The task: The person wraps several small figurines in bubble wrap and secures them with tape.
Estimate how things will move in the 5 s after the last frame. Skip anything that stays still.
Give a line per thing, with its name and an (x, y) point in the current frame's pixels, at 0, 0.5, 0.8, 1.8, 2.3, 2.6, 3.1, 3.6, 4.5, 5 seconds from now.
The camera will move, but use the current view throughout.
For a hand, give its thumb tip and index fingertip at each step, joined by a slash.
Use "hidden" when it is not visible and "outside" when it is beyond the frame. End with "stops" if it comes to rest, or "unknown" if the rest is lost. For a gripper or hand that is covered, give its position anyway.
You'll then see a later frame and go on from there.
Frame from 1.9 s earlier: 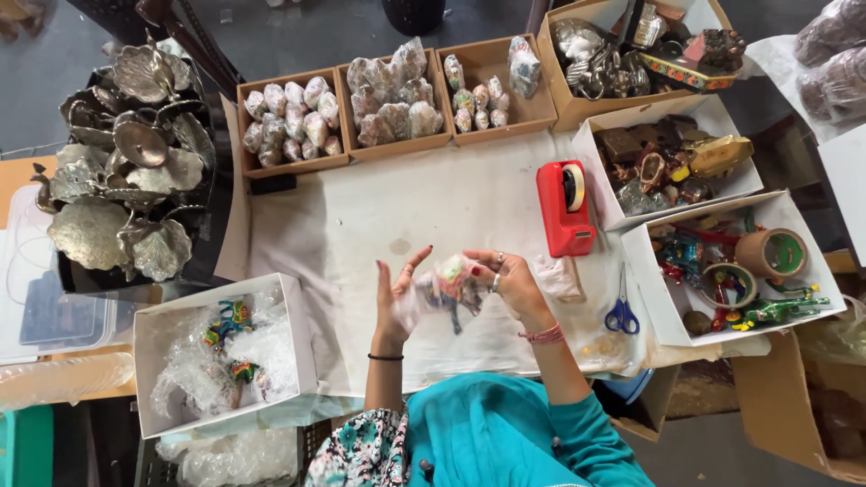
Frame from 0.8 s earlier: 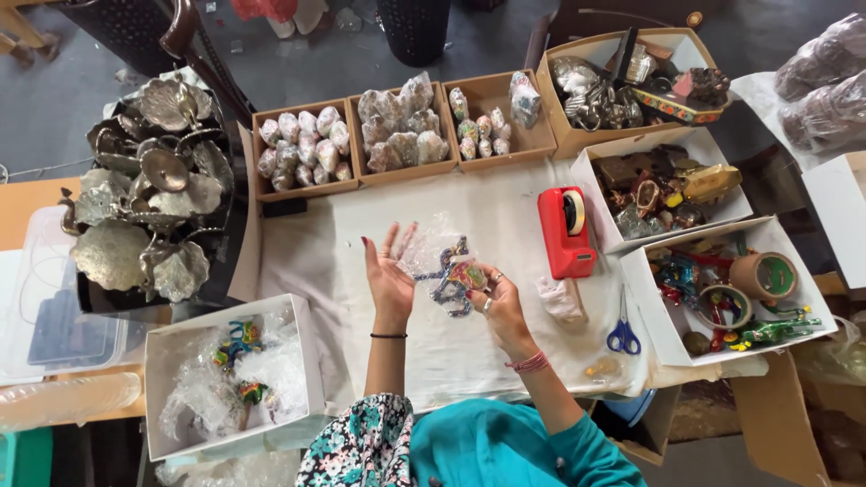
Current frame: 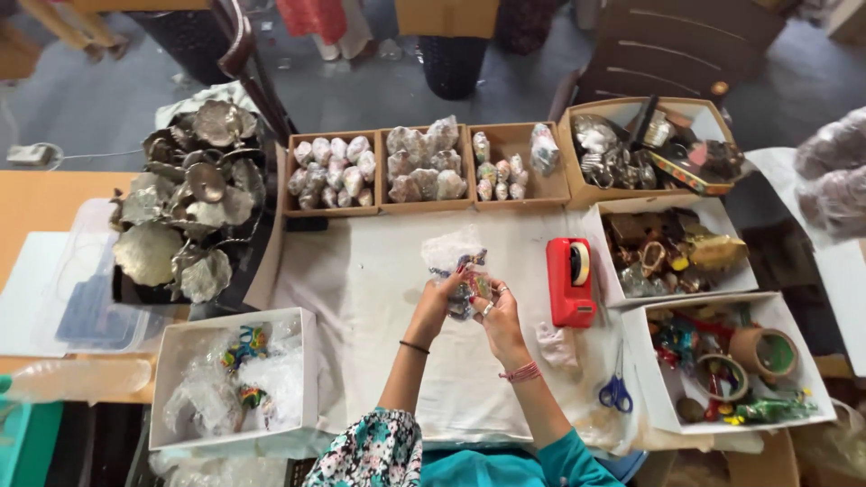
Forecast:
painted elephant figurine in clear plastic wrap: (463, 281) (462, 281) (459, 281) (458, 304) (451, 305) (460, 311) (459, 305) (446, 308) (449, 300) (454, 303)
left hand: (456, 274)/(466, 278) (398, 236)/(422, 231) (436, 274)/(452, 267) (445, 284)/(454, 281) (443, 282)/(450, 276) (445, 283)/(455, 281) (450, 284)/(455, 276) (441, 282)/(446, 281) (442, 283)/(444, 275) (451, 287)/(454, 283)
right hand: (475, 299)/(482, 279) (477, 297)/(482, 277) (471, 294)/(478, 275) (468, 272)/(468, 267) (457, 285)/(453, 272) (461, 280)/(464, 266) (463, 269)/(465, 265) (456, 286)/(451, 277) (469, 274)/(473, 253) (481, 265)/(479, 258)

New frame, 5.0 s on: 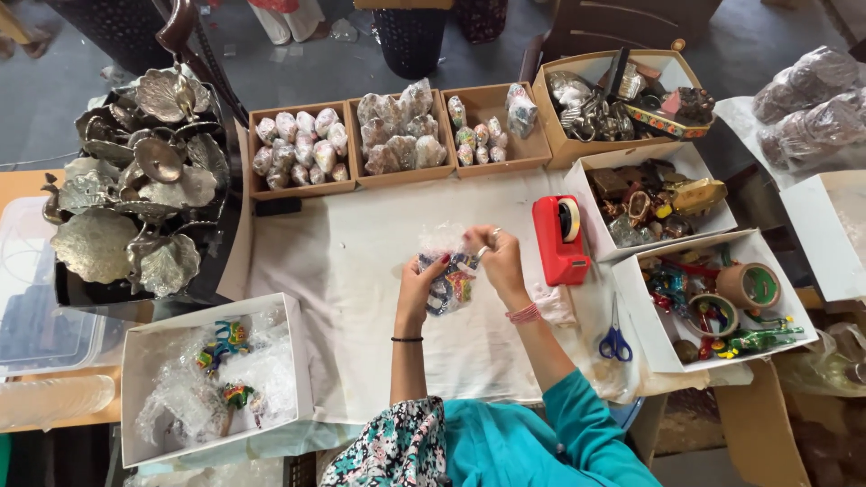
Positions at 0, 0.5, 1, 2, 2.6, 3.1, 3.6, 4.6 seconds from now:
left hand: (444, 260)/(446, 256) (439, 253)/(444, 251) (419, 246)/(411, 248) (435, 243)/(442, 234) (439, 247)/(442, 238) (445, 249)/(450, 244) (451, 248)/(448, 243) (448, 251)/(436, 235)
right hand: (475, 234)/(471, 228) (472, 235)/(468, 236) (465, 238)/(467, 236) (473, 236)/(470, 231) (466, 244)/(464, 232) (462, 244)/(457, 232) (462, 244)/(461, 240) (461, 260)/(458, 253)

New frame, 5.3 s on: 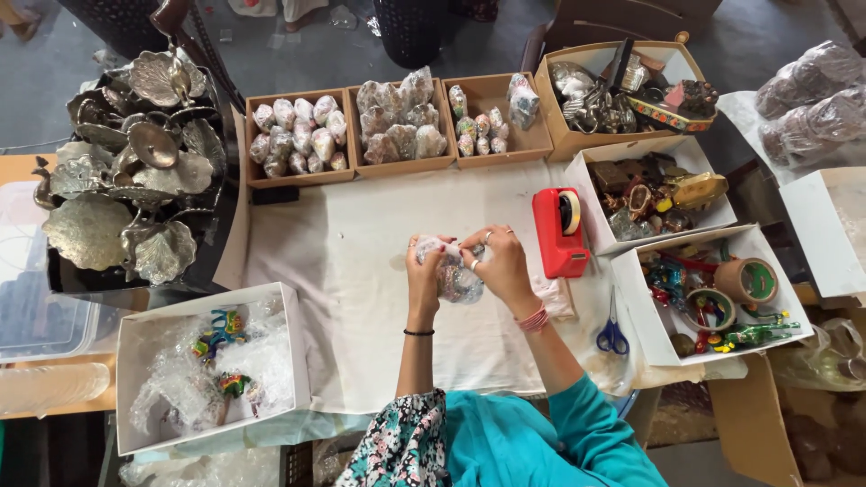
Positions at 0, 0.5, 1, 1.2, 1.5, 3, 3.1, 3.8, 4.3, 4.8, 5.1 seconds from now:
left hand: (441, 248)/(435, 238) (428, 245)/(427, 234) (458, 244)/(452, 238) (447, 241)/(448, 238) (403, 232)/(413, 219) (467, 256)/(457, 251) (467, 256)/(457, 251) (463, 253)/(451, 250) (461, 263)/(446, 247) (440, 245)/(443, 246) (435, 245)/(442, 239)
right hand: (465, 251)/(464, 246) (451, 276)/(458, 249) (457, 271)/(465, 257) (457, 274)/(462, 260) (462, 261)/(469, 249) (468, 246)/(458, 238) (461, 247)/(458, 238) (462, 255)/(460, 243) (457, 275)/(446, 256) (458, 291)/(460, 255) (492, 265)/(498, 247)

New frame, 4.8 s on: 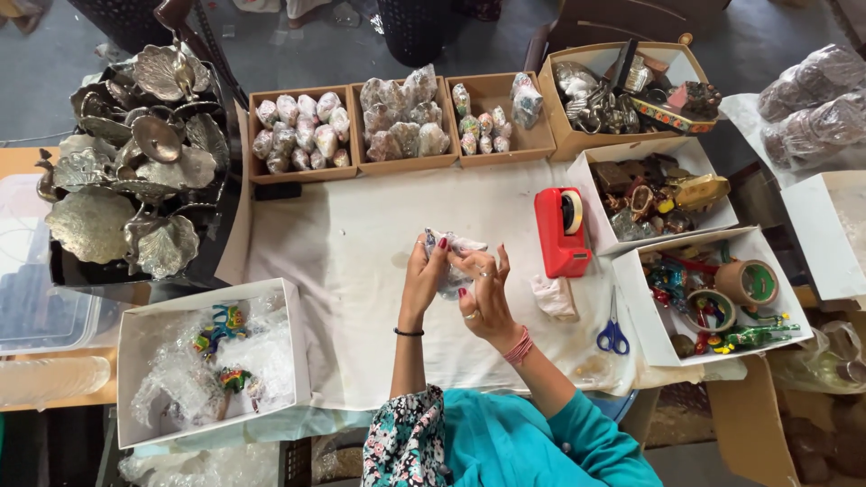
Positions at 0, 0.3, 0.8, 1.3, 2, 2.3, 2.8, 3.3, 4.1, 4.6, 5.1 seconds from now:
painted elephant figurine in clear plastic wrap: (452, 261) (453, 263) (438, 257) (433, 256) (434, 261) (434, 260) (442, 261) (456, 260) (444, 244) (446, 243) (451, 247)
left hand: (443, 243)/(446, 244) (438, 243)/(444, 237) (429, 243)/(430, 237) (426, 247)/(416, 234) (428, 250)/(410, 236) (428, 249)/(413, 236) (435, 249)/(424, 236) (448, 252)/(440, 232) (440, 255)/(434, 229) (436, 241)/(438, 227) (426, 238)/(436, 228)
right hand: (460, 288)/(463, 253) (494, 263)/(500, 246) (521, 246)/(536, 226) (602, 244)/(604, 241) (597, 252)/(592, 253) (594, 268)/(591, 271) (569, 287)/(568, 285) (470, 251)/(468, 247) (449, 248)/(455, 244) (448, 245)/(460, 244) (447, 264)/(463, 256)

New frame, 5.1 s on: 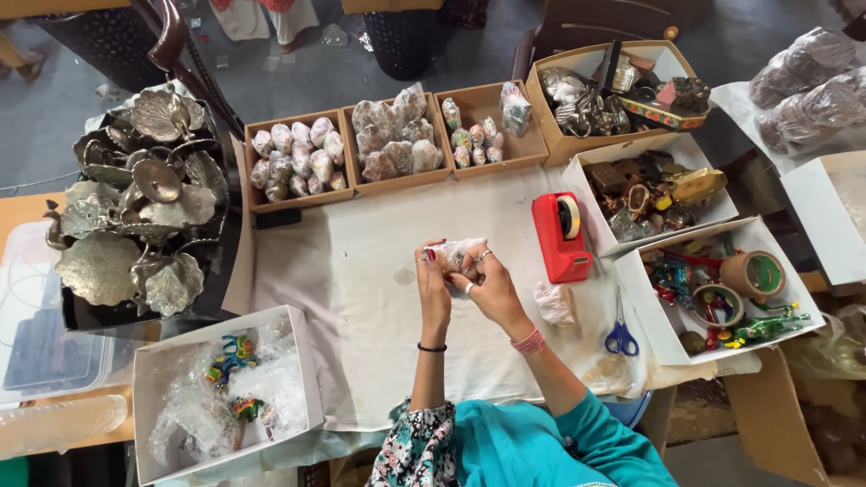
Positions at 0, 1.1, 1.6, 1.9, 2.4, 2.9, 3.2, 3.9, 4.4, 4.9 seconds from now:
left hand: (430, 253)/(440, 242) (444, 270)/(449, 259) stops
right hand: (454, 276)/(469, 268) (484, 256)/(485, 228) (485, 239)/(482, 229) (493, 232)/(487, 233) (488, 240)/(483, 240) (489, 270)/(483, 265) (513, 241)/(509, 227) (473, 262)/(477, 242) (502, 244)/(505, 226) (469, 268)/(477, 237)

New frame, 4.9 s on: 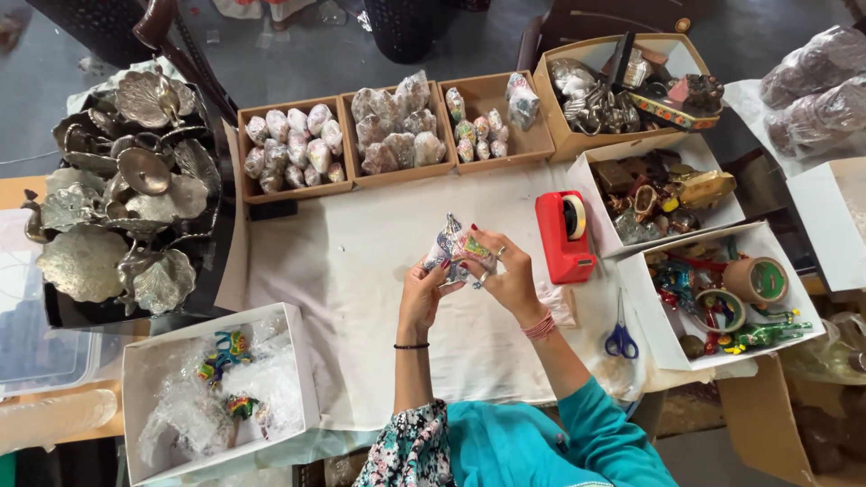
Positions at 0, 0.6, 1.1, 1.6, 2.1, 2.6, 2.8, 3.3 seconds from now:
painted elephant figurine in clear plastic wrap: (457, 253) (457, 270) (457, 273) (459, 267) (462, 268) (457, 264) (459, 261) (464, 249)
left hand: (444, 263)/(448, 249) (429, 256)/(446, 256) (452, 258)/(450, 260) (450, 253)/(451, 258) (461, 255)/(455, 258) stops
right hand: (465, 261)/(474, 230) (455, 284)/(468, 250) (457, 284)/(476, 248) (496, 272)/(520, 239) (485, 272)/(485, 249) (481, 270)/(477, 251) (483, 263)/(481, 240) (482, 252)/(487, 228)

